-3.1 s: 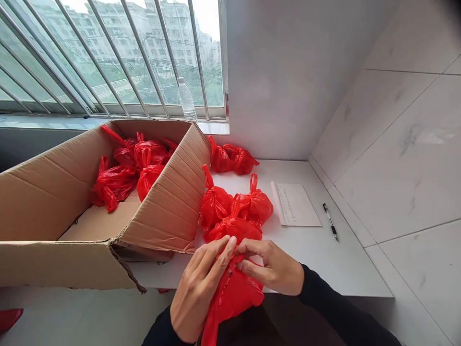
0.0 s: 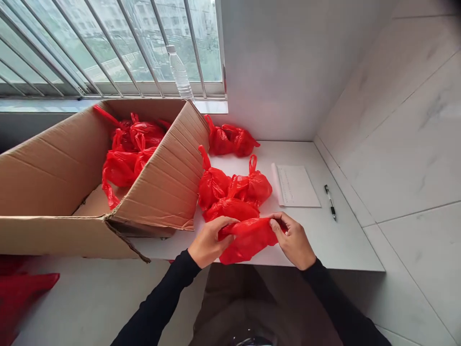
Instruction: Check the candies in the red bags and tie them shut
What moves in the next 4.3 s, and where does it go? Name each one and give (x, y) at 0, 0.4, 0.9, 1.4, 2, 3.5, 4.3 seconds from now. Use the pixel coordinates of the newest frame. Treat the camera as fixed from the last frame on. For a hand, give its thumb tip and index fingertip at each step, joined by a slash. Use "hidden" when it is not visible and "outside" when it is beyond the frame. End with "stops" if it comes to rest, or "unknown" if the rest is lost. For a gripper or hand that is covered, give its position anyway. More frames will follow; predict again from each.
red plastic candy bag: (246, 239) (246, 240) (240, 243) (245, 241) (241, 248) (256, 251) (259, 257)
left hand: (233, 236)/(241, 224) (227, 231)/(223, 234) (211, 240)/(212, 248) (230, 268)/(226, 251) (220, 256)/(215, 246) (231, 258)/(235, 251) (226, 264)/(224, 240)
right hand: (271, 219)/(266, 221) (275, 220)/(273, 222) (291, 229)/(289, 229) (267, 266)/(255, 264) (268, 228)/(265, 230) (275, 234)/(276, 249) (279, 245)/(269, 243)

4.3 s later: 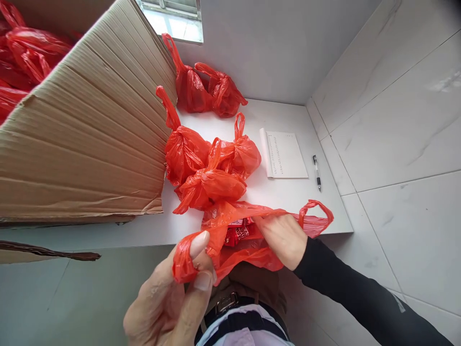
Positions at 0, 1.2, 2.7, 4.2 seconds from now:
red plastic candy bag: (243, 236) (239, 238) (229, 241) (237, 256)
left hand: (205, 271)/(200, 242) (206, 255)/(195, 230) (168, 262)/(147, 235) (208, 241)/(242, 213)
right hand: (267, 224)/(255, 222) (249, 221)/(241, 217) (259, 248)/(245, 230) (228, 226)/(218, 232)

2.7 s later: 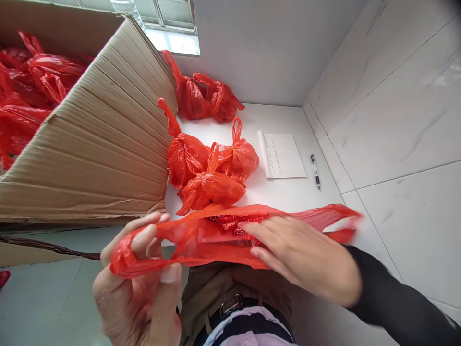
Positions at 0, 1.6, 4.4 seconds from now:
red plastic candy bag: (227, 237) (234, 251) hidden
red plastic candy bag: (3, 78) (3, 78) (135, 153)
left hand: (171, 253)/(153, 229) (209, 238)/(238, 211) unknown
right hand: (256, 244)/(243, 228) (224, 223)/(216, 229) unknown

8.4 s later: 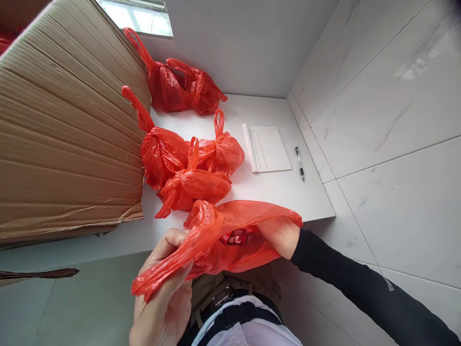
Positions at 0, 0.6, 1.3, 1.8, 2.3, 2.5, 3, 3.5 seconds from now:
red plastic candy bag: hidden (238, 241) (244, 240) (248, 286) (264, 301) (236, 266) (225, 258) (211, 250)

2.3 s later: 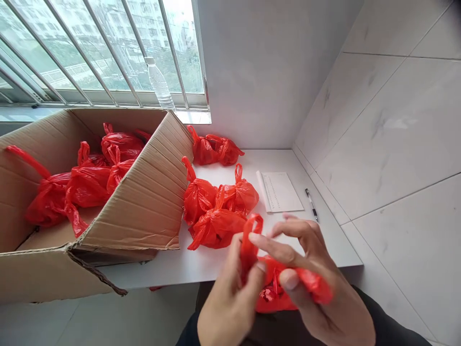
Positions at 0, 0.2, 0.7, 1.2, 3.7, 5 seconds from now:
red plastic candy bag: (274, 286) (258, 280) (250, 269) (239, 269) outside (90, 156)
red plastic candy bag: (122, 146) (122, 146) (122, 146) (122, 146) (122, 146) (217, 215)
right hand: (280, 271)/(253, 241) (255, 262)/(233, 241) (262, 248)/(271, 260) (235, 244)/(230, 250) unknown

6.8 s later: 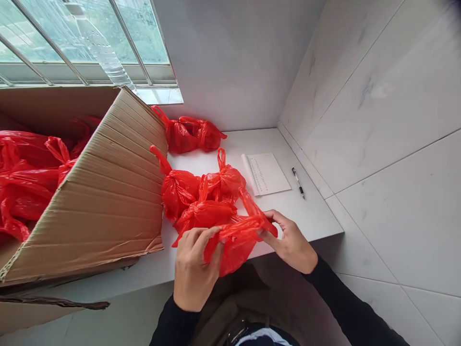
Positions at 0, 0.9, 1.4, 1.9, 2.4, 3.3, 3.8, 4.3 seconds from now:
red plastic candy bag: (234, 245) (231, 249) (227, 258) (227, 253) (238, 254) (242, 262) (228, 266) (225, 265)
left hand: (220, 242)/(217, 223) (210, 250)/(200, 240) unknown
right hand: (259, 231)/(259, 220) (260, 245)/(258, 252) (255, 253)/(240, 247) (240, 236)/(228, 223) (264, 246)/(252, 239) (242, 244)/(227, 221) unknown

